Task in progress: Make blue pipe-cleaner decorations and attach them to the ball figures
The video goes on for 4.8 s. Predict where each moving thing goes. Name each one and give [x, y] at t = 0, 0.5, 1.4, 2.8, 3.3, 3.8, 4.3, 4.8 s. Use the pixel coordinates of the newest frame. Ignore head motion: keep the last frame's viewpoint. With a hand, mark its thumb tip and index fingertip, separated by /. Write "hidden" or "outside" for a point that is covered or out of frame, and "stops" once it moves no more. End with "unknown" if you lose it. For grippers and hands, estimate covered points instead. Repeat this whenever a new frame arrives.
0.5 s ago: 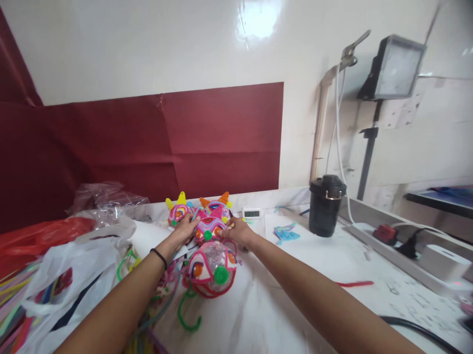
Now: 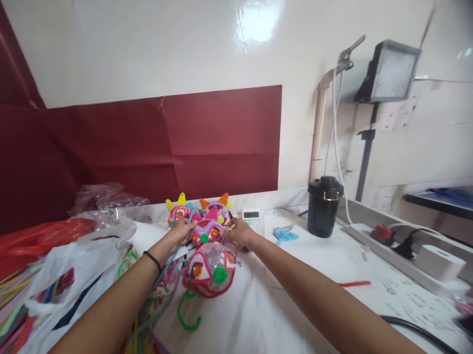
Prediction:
light blue pipe cleaner: [166, 300] [166, 300] hidden [218, 205] stops
ball figure with pink ears: [208, 232] [214, 228] [217, 230] stops
right hand: [219, 234]/[227, 228] [221, 232]/[227, 230] [232, 224]/[236, 223] [233, 205]/[231, 207] stops

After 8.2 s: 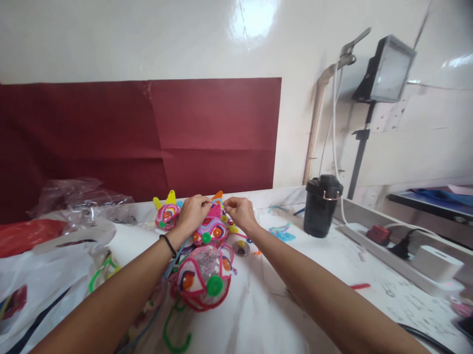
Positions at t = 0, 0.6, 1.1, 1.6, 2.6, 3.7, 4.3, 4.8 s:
light blue pipe cleaner: [215, 201] [215, 203] [212, 205] [211, 205] [210, 207] [209, 205] [190, 219] [209, 240]
left hand: [209, 204]/[213, 204] [210, 207]/[213, 207] [205, 210]/[212, 207] [206, 210]/[211, 206] [205, 211]/[211, 207] [200, 211]/[210, 205] [197, 201]/[207, 189] [230, 210]/[233, 188]
right hand: [228, 208]/[222, 206] [225, 211]/[221, 209] [223, 213]/[220, 210] [223, 212]/[220, 208] [222, 213]/[219, 210] [221, 210]/[218, 207] [224, 194]/[222, 191] [260, 197]/[257, 189]

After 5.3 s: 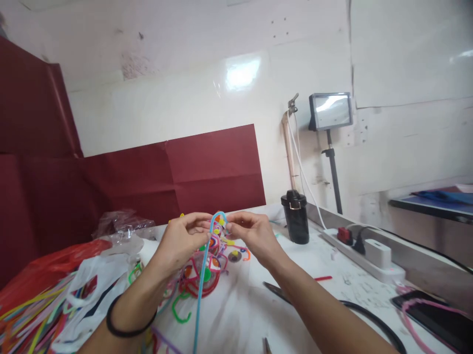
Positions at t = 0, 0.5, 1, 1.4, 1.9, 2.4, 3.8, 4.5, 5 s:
light blue pipe cleaner: [207, 248] [212, 249] [213, 254] [210, 256] [211, 258] [213, 260] [215, 262] [219, 263] [219, 263]
left hand: [214, 234]/[214, 220] [214, 239]/[213, 226] [216, 242]/[215, 230] [213, 243]/[212, 231] [214, 245]/[214, 232] [216, 248]/[217, 234] [216, 247]/[216, 234] [219, 250]/[221, 237] [219, 252]/[221, 236]
right hand: [225, 226]/[224, 222] [229, 228]/[226, 225] [229, 231]/[222, 230] [228, 235]/[221, 229] [226, 240]/[225, 236] [227, 242]/[230, 243] [217, 263]/[221, 253] [221, 263]/[225, 251] [223, 263]/[224, 251]

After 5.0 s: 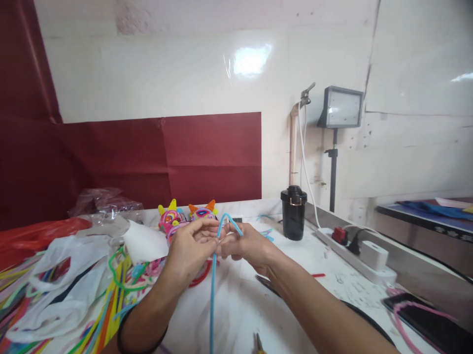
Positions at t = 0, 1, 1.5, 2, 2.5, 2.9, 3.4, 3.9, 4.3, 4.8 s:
light blue pipe cleaner: [215, 254] [227, 259] [231, 257] [230, 244] [227, 222] stops
left hand: [216, 241]/[219, 224] [216, 242]/[219, 228] [221, 237]/[221, 231] [215, 229]/[211, 225] [214, 230]/[212, 227] [216, 231]/[212, 225] [208, 216]/[214, 218] [208, 217]/[214, 217] [210, 217]/[216, 217] [220, 225]/[218, 219]
right hand: [220, 253]/[221, 240] [219, 249]/[223, 238] [220, 247]/[223, 236] [214, 246]/[218, 233] [214, 236]/[218, 238] [213, 236]/[223, 241] [213, 240]/[221, 245] [218, 240]/[220, 244] stops

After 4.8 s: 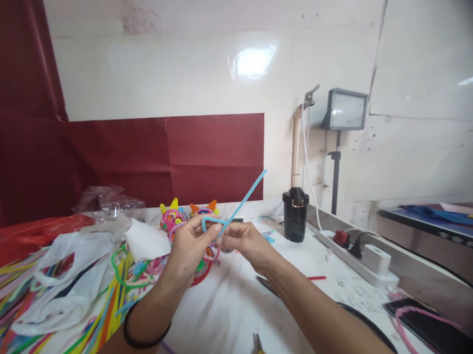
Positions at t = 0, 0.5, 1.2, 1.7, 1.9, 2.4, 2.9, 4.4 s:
light blue pipe cleaner: [228, 222] [228, 225] [228, 226] [229, 230] [228, 232] [226, 236] [226, 236] [230, 224]
left hand: [222, 225]/[221, 219] [223, 230]/[219, 223] [219, 232]/[217, 220] [222, 236]/[214, 215] [222, 239]/[213, 216] [220, 243]/[215, 228] [221, 239]/[219, 238] [227, 230]/[225, 228]
right hand: [218, 243]/[220, 246] [217, 246]/[216, 246] [218, 242]/[220, 243] [221, 236]/[223, 236] [221, 238]/[223, 240] [223, 241]/[224, 245] [225, 240]/[225, 243] [227, 222]/[232, 237]

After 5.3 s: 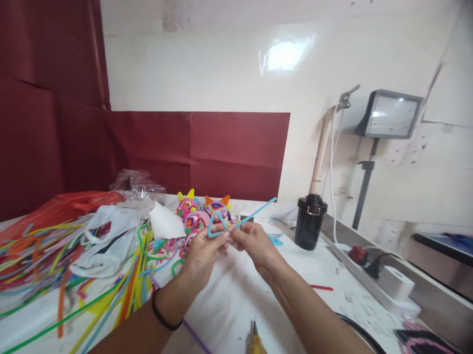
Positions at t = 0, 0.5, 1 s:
left hand: [231, 232]/[228, 230] [236, 232]/[231, 229] [225, 219]/[226, 220]

